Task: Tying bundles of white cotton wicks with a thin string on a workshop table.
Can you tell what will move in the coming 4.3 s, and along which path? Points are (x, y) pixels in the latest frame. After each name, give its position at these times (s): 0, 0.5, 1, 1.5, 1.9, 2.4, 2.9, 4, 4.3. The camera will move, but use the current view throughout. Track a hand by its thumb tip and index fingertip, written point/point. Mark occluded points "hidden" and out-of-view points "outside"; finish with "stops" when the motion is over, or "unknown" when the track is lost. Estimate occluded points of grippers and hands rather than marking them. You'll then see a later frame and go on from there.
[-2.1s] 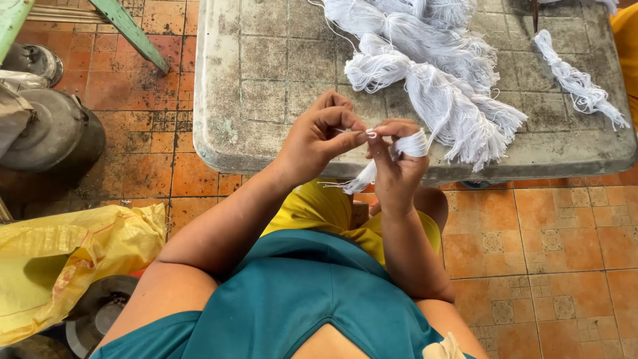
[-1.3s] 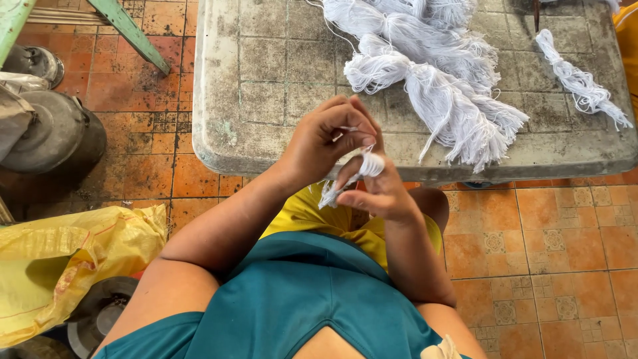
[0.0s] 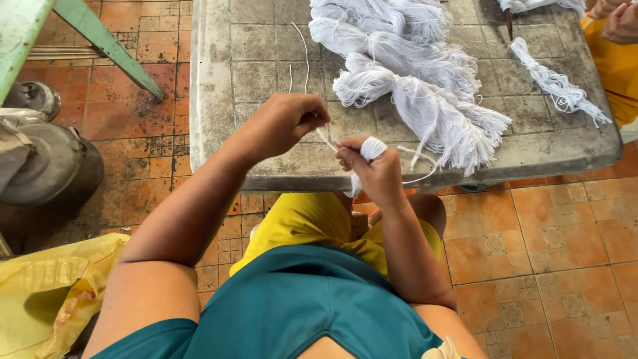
small looped bundle of white wicks: (369, 155) (435, 145) (437, 142) (433, 142) (440, 145) (458, 136) (398, 154) (402, 159) (401, 160)
thin white string: (327, 140) (343, 105) (339, 109) (336, 110) (342, 110) (314, 126) (315, 124) (365, 141) (367, 146)
left hand: (321, 126)/(326, 123) (285, 107)/(282, 108) (271, 94)/(268, 96) (259, 97)/(253, 100) (265, 107)/(254, 88) (276, 98)/(273, 77) (368, 147)/(366, 144) (365, 143)/(364, 141) (371, 150)/(367, 145)
right hand: (340, 149)/(339, 146) (432, 100)/(431, 104) (436, 100)/(434, 105) (430, 103)/(429, 108) (451, 107)/(454, 113) (433, 118)/(442, 119) (372, 137)/(375, 139) (376, 144)/(381, 143) (380, 145)/(377, 145)

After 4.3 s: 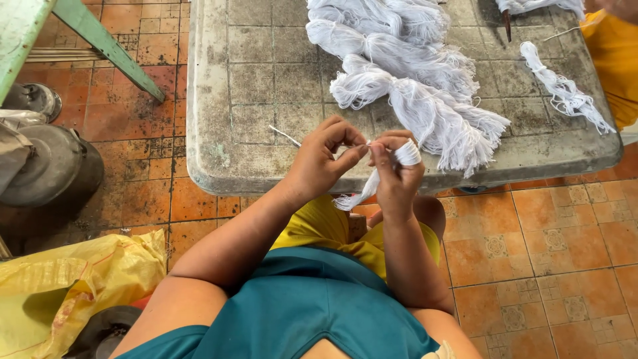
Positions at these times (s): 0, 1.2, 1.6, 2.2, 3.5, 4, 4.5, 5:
small looped bundle of white wicks: (397, 160) (586, 227) (523, 198) (390, 146) (423, 155) (420, 154) (418, 152) (439, 162)
thin white string: (363, 146) (486, 188) hidden hidden hidden hidden hidden hidden
thin white string: hidden hidden hidden (178, 106) (342, 124) (320, 125) (324, 131) (342, 128)
left hand: (367, 150)/(363, 145) (355, 87)/(352, 90) (352, 79)/(350, 82) (248, 73)/(256, 79) (282, 127)/(278, 126) (241, 113)/(237, 120) (245, 125)/(237, 134) (249, 129)/(235, 107)
right hand: (375, 144)/(373, 145) (632, 229)/(600, 231) (573, 184)/(609, 167) (366, 140)/(362, 122) (430, 115)/(427, 109) (420, 119)/(417, 115) (412, 119)/(408, 117) (454, 122)/(456, 126)

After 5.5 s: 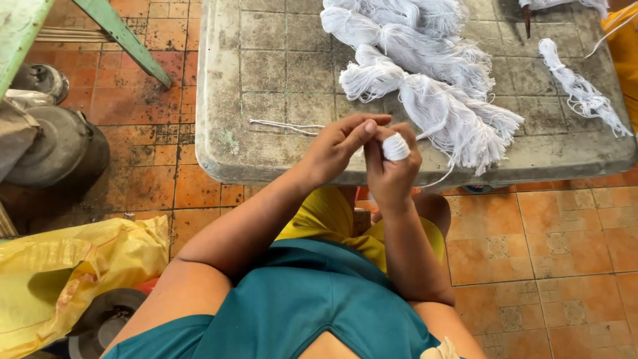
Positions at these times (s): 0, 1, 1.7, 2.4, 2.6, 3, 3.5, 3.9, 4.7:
small looped bundle of white wicks: (395, 148) (400, 153) (400, 160) (461, 177) (523, 199) (513, 189) (538, 195) (386, 149) (417, 160)
thin white string: (314, 130) (365, 132) (373, 140) (429, 151) (485, 166) hidden hidden hidden hidden
thin white string: hidden hidden hidden hidden hidden hidden (143, 53) (330, 148) (349, 107)
left hand: (375, 119)/(389, 117) (369, 132)/(369, 129) (376, 143)/(372, 133) (372, 152)/(375, 148) (351, 102)/(352, 102) (375, 69)/(373, 69) outside (353, 126)/(349, 125) (287, 94)/(283, 110)
right hand: (369, 131)/(367, 132) (378, 139)/(377, 138) (402, 140)/(391, 142) (541, 157)/(559, 130) (627, 206)/(612, 197) (598, 191)/(625, 158) (581, 181)/(607, 163) (358, 145)/(365, 124) (446, 122)/(438, 125)

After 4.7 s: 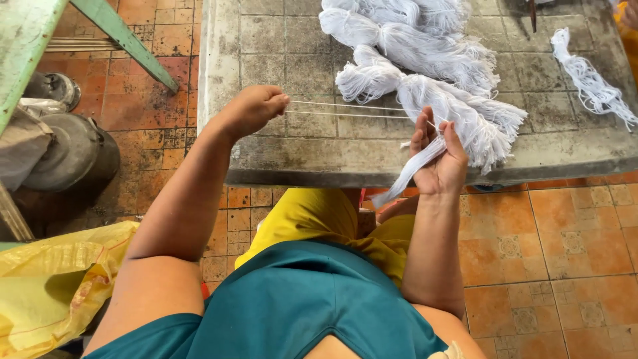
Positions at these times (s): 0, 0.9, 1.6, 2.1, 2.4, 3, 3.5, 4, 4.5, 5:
small looped bundle of white wicks: (419, 162) (419, 158) (402, 148) (420, 165) (444, 162) (406, 155) (386, 167) (400, 158) (410, 157) (390, 170)
thin white string: (349, 110) (353, 121) (320, 124) (334, 128) (351, 124) (316, 134) (315, 133) (368, 138) (376, 146) (379, 151)
left hand: (287, 98)/(283, 114) (298, 111)/(294, 110) (250, 111)/(247, 118) (252, 115)/(245, 118) (256, 118)/(245, 99) (383, 136)/(396, 130) (384, 151)/(380, 148) (370, 138)/(368, 133) (375, 148)/(373, 146) (377, 149)/(376, 144)
right hand: (448, 123)/(440, 126) (447, 124)/(441, 125) (377, 140)/(379, 140) (441, 134)/(442, 134) (459, 130)/(460, 138) (373, 141)/(376, 141) (378, 151)/(372, 153) (378, 148)/(379, 147) (382, 144)/(385, 143) (413, 146)/(408, 157)

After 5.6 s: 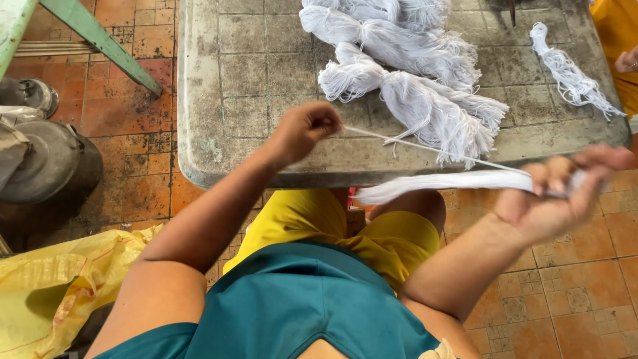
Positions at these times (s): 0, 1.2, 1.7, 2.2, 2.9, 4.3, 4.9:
small looped bundle of white wicks: (478, 181) (409, 100) (396, 107) (385, 109) (393, 106) (408, 121) (402, 121)
thin white string: hidden (72, 24) (356, 112) (354, 105) (368, 105) (311, 102) (308, 107)
left hand: (339, 130)/(338, 130) (139, 5)/(166, 6) (361, 96)/(360, 96) (349, 91)/(351, 91) (371, 105)/(369, 84) (235, 102)/(233, 100) (224, 102)/(217, 110)
right hand: (604, 170)/(635, 159) (380, 95)/(380, 88) (359, 112)/(362, 103) (350, 117)/(355, 110) (365, 108)/(365, 113) (428, 85)/(420, 90) (413, 86)/(411, 93)

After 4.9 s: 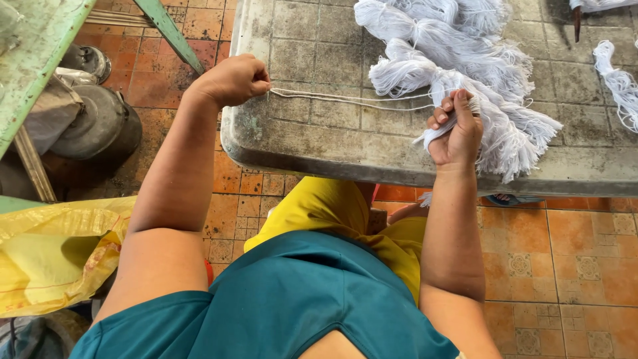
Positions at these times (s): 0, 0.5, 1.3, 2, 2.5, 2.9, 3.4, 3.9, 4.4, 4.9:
small looped bundle of white wicks: (444, 125) (444, 125) (493, 128) (435, 141) (412, 155) (431, 147) (420, 158) (396, 170) (612, 141) (431, 93)
thin white string: (351, 100) (354, 100) (351, 115) (392, 125) (393, 121) (402, 134) (404, 131) (384, 140) hidden hidden
left hand: (270, 84)/(263, 92) (278, 85)/(259, 86) (287, 74)/(276, 52) (401, 125)/(400, 123) (394, 119)/(393, 114) (402, 132)/(401, 131) (406, 131)/(402, 125) (400, 140)/(405, 138) (380, 65)/(377, 71) (377, 34)/(375, 42)
right hand: (461, 91)/(457, 98) (459, 91)/(455, 97) (460, 111)/(466, 116) (416, 125)/(412, 125) (402, 134)/(404, 130) (408, 131)/(407, 134) (438, 135)/(429, 139) (375, 189)/(375, 173) (632, 120)/(626, 117) (434, 65)/(434, 51)

